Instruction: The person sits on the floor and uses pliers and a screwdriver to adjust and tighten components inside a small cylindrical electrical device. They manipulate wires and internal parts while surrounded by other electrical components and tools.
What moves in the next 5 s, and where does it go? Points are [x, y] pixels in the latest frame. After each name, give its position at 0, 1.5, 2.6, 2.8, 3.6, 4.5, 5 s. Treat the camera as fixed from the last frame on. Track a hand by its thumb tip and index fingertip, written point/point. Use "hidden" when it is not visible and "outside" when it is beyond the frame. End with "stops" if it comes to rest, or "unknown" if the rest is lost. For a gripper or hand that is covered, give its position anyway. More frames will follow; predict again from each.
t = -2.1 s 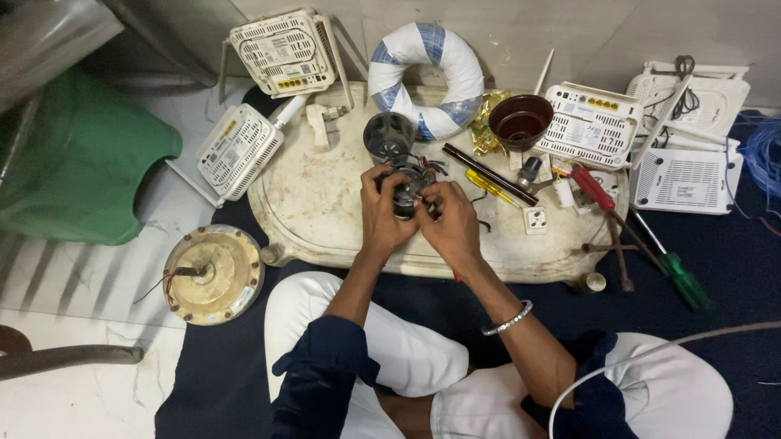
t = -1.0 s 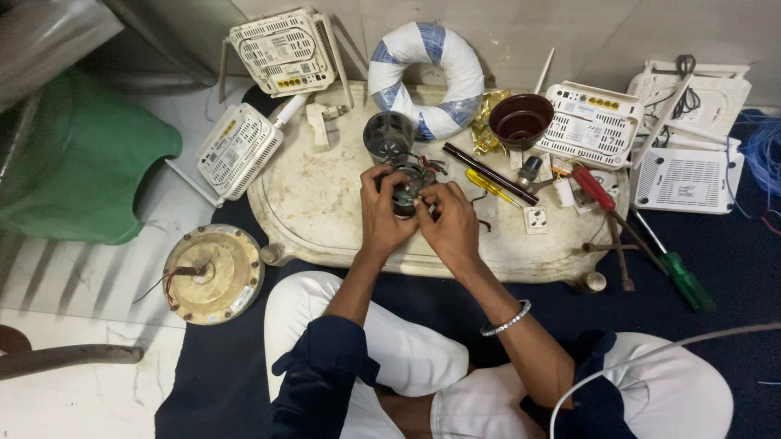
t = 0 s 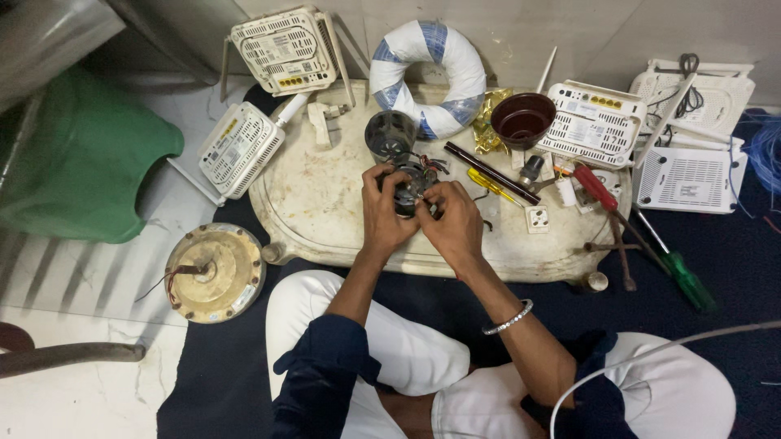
small thin metal screwdriver bit: [420, 198] hidden hidden hidden [449, 182] [452, 189] hidden
left hand: [420, 203]/[405, 175] [424, 204]/[402, 178] [417, 205]/[401, 176] [424, 205]/[396, 177] [424, 206]/[401, 184] [422, 204]/[386, 169] [426, 203]/[379, 170]
right hand: [418, 205]/[427, 197] [463, 213]/[465, 208] [411, 208]/[422, 184] [410, 203]/[419, 193] [434, 183]/[452, 169] [437, 191]/[443, 182] [423, 203]/[432, 179]

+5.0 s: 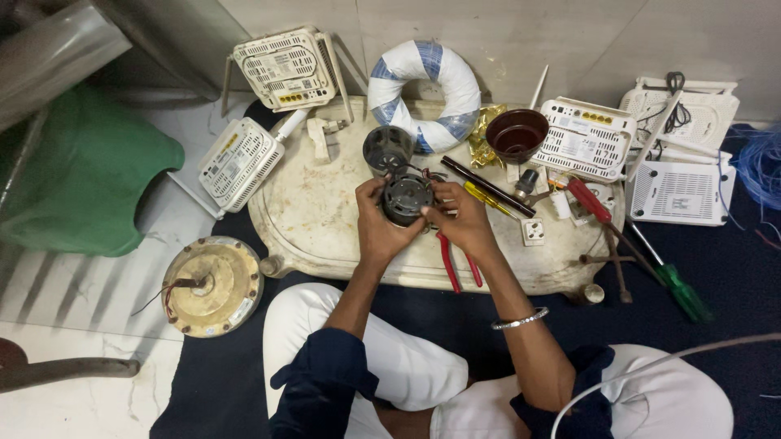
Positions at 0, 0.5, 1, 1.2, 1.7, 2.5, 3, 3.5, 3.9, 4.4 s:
left hand: [427, 213]/[380, 181] [422, 214]/[394, 199] [421, 214]/[396, 190] [419, 212]/[393, 204] [429, 218]/[396, 176] [420, 220]/[392, 174] [419, 221]/[395, 178] stops
right hand: [423, 213]/[432, 190] [414, 222]/[434, 182] [414, 221]/[435, 186] [414, 222]/[435, 186] [413, 225]/[434, 186] [409, 227]/[432, 186] stops

